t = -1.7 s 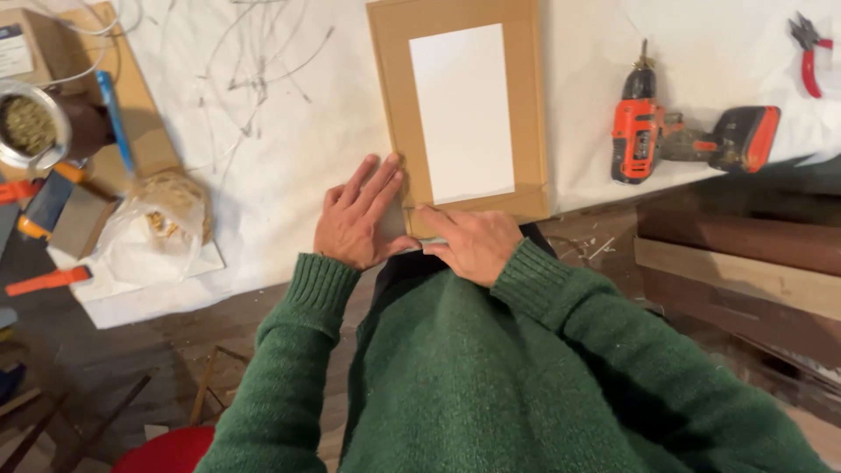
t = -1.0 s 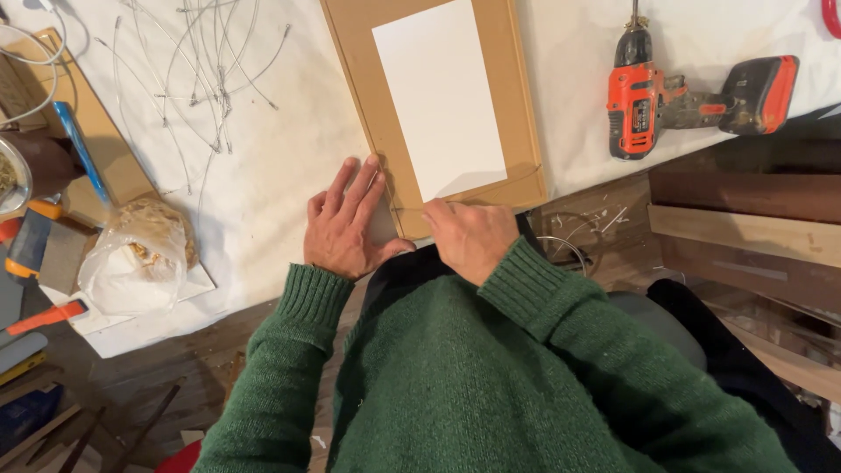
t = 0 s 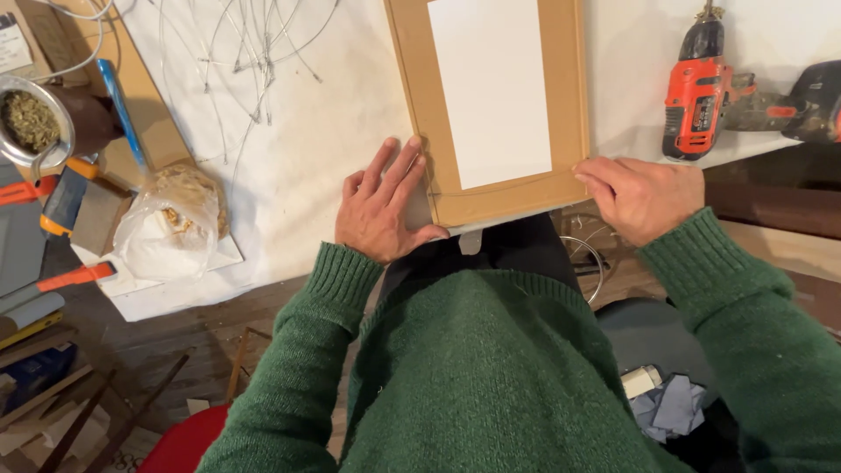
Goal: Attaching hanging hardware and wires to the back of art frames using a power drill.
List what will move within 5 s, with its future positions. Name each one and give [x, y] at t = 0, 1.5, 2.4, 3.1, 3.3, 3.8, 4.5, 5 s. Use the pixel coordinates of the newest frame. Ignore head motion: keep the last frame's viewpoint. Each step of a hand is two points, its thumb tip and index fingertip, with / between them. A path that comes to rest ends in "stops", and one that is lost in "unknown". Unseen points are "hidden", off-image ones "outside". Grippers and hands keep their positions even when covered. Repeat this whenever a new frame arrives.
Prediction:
wooden frame with brown backing and attached wire: [491, 89] [491, 89] [491, 89] [465, 109] [467, 114] outside [439, 32] outside
left hand: [450, 233]/[417, 157] [354, 193]/[347, 177] [346, 221]/[339, 207] [416, 252]/[406, 223] [414, 264]/[406, 236] [305, 134]/[268, 74] [356, 96]/[330, 52] outside
right hand: [585, 177]/[584, 172] [591, 181]/[604, 188] [587, 317]/[592, 306] [561, 229]/[557, 194] [582, 236]/[578, 202] [629, 51]/outside [553, 89]/[563, 43] outside

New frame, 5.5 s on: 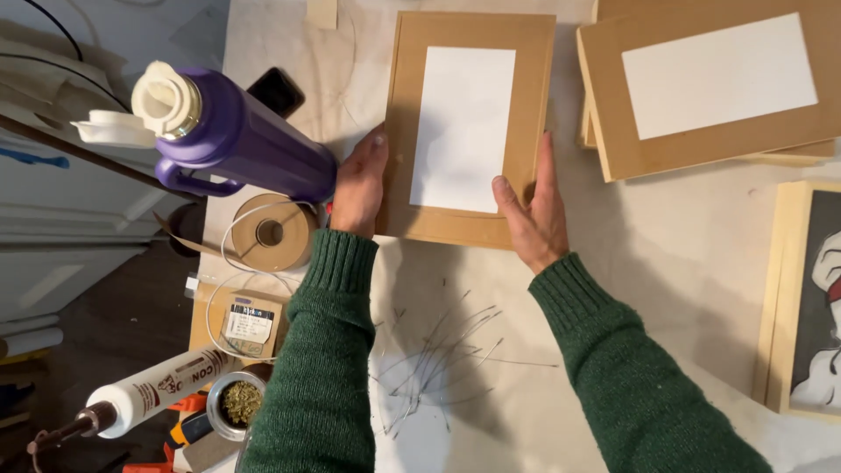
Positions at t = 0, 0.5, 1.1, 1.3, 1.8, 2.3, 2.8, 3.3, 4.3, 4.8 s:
wooden frame with brown backing and attached wire: [464, 129] [456, 126] [427, 130] [416, 125] [398, 122] [372, 126] stops
wooden frame with red-eyed face drawing: [815, 302] [815, 302] [815, 302] [815, 302] [815, 302] [815, 302] outside outside outside outside
left hand: [378, 140]/[384, 128] [373, 138]/[377, 128] [400, 251]/[390, 236] [399, 252]/[391, 247] [383, 251]/[381, 258] [552, 361]/[553, 380] outside/[798, 376] outside outside outside
right hand: [495, 181]/[547, 131] [499, 171]/[543, 129] [509, 273]/[538, 233] [512, 277]/[544, 239] [516, 274]/[536, 272] [826, 411]/[808, 402] outside outside outside outside

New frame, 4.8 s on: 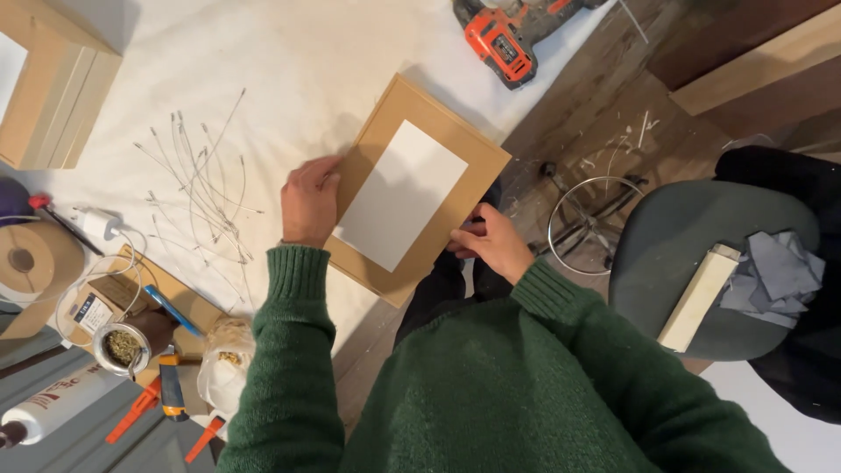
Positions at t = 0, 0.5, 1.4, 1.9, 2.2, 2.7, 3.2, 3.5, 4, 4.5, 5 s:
wooden frame with red-eyed face drawing: [402, 193] [396, 155] [396, 155] [396, 155] [396, 155] [415, 160] [433, 153] [421, 162] [279, 90] [354, 213] [368, 176]
pale wooden block: [698, 298] [698, 298] [723, 301] [557, 253] [385, 152] [328, 142] [336, 200] [337, 241] [302, 289] [370, 209] [619, 142]
left hand: [332, 175]/[336, 159] [289, 237]/[279, 219] [304, 242]/[287, 224] [329, 261]/[314, 243] [331, 255]/[320, 241] [357, 246]/[339, 236] [331, 269]/[296, 245] [303, 284]/[265, 255] [187, 216]/[160, 181] [403, 327]/[400, 297] [441, 290]/[442, 264]
right hand: [458, 234]/[460, 221] [650, 247]/[667, 253] [704, 299]/[757, 296] [605, 264]/[625, 238] [560, 191]/[573, 156] [519, 95]/[507, 75] [542, 103]/[510, 45] [530, 123]/[504, 68] [481, 149]/[451, 119] [565, 147]/[534, 120] [654, 184]/[671, 161]

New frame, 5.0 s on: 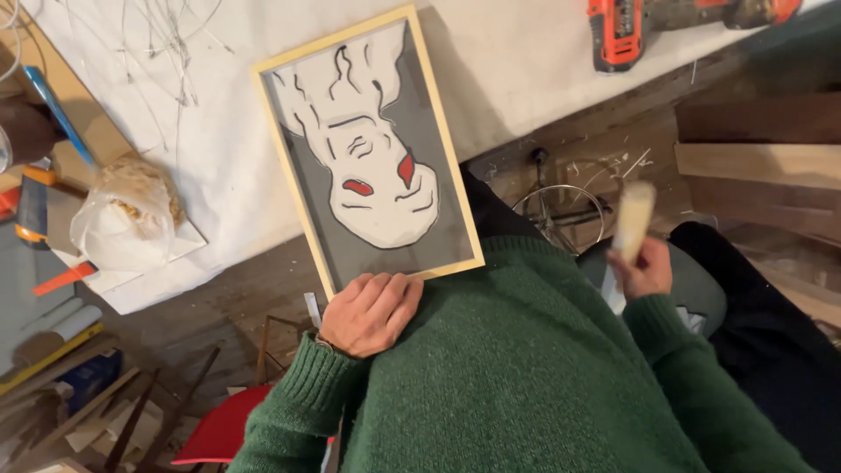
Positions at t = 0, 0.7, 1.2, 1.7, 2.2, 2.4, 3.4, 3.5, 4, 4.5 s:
wooden frame with red-eyed face drawing: [368, 155] [313, 167] [280, 24] [315, 27] outside [246, 43] [355, 34] [354, 26] [373, 49] [371, 80]
left hand: [403, 301]/[416, 277] [283, 252]/[283, 237] [190, 134]/[164, 93] [228, 108]/[211, 74] [269, 111]/[259, 83] [284, 208]/[280, 163] [287, 167]/[286, 137] [300, 164]/[301, 136] [314, 172]/[310, 144] [247, 198]/[235, 145]
right hand: [612, 255]/[633, 240] [521, 181]/[527, 138] [394, 54]/outside [409, 20]/outside outside outside [466, 38]/outside [463, 42]/outside [477, 60]/outside outside

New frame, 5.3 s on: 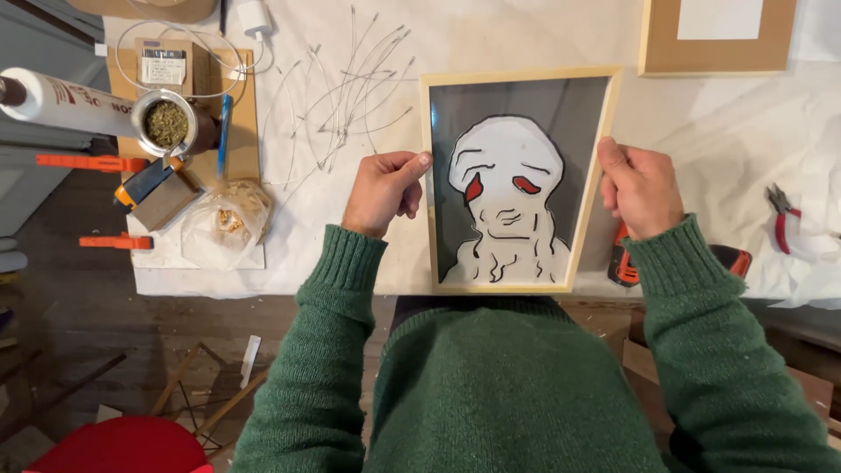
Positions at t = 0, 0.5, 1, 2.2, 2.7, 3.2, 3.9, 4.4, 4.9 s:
wooden frame with red-eyed face drawing: [513, 184] [555, 141] [496, 194] [478, 170] stops
orange and black cordless drill: [631, 260] [631, 260] [631, 260] [631, 260] [631, 260] [631, 260] [781, 239] [772, 240] outside
thin steel hanging wire: hidden hidden hidden hidden [494, 203] [526, 218] [503, 214] [485, 211] [485, 211]
small brass screw: hidden hidden hidden hidden hidden hidden hidden [625, 173] [572, 205]
left hand: [426, 156]/[432, 176] [440, 229]/[442, 194] [431, 256]/[428, 222] [396, 198]/[395, 203] [419, 222]/[427, 218] [493, 210]/[492, 206] [628, 192]/[620, 194] [619, 174]/[621, 173] [555, 196]/[561, 195]
right hand: [604, 142]/[601, 184] [635, 214]/[638, 201] [553, 232]/[564, 205] [559, 247]/[557, 239] [597, 271]/[599, 261] [625, 278]/[647, 226] [628, 262]/[630, 224] [620, 257]/[619, 232] [650, 295]/[651, 270]

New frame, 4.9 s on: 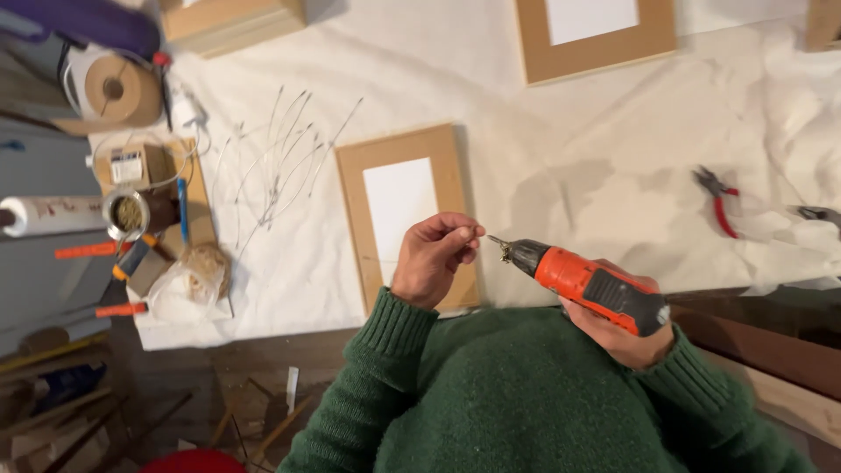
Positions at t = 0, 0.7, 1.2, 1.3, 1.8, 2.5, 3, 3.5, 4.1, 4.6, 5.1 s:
orange and black cordless drill: [586, 282] [513, 337] [515, 318] [524, 313] [577, 324] [543, 330] [525, 351] [518, 345] [518, 337] [516, 326] [510, 324]
thin steel hanging wire: [385, 260] [385, 260] [385, 260] [385, 260] [407, 234] [461, 249] [457, 248] hidden hidden hidden hidden
small brass screw: [484, 235] [448, 288] [441, 289] [452, 284] [512, 275] [494, 269] [491, 293] [492, 290] [494, 283] [492, 277] [489, 276]
left hand: [466, 230]/[471, 228] [437, 286]/[445, 287] [432, 290]/[442, 285] [434, 279]/[442, 265] [473, 223]/[465, 225] [483, 268]/[479, 264] [474, 290]/[477, 280] [466, 295]/[478, 277] [462, 300]/[474, 270] stops
right hand: [568, 307]/[565, 284] [530, 344]/[524, 301] [512, 346]/[509, 318] [518, 342]/[514, 313] [560, 344]/[562, 325] [532, 353]/[545, 322] [530, 377]/[537, 343] [525, 373]/[534, 337] [529, 364]/[536, 328] [517, 356]/[534, 319] [522, 353]/[529, 315]

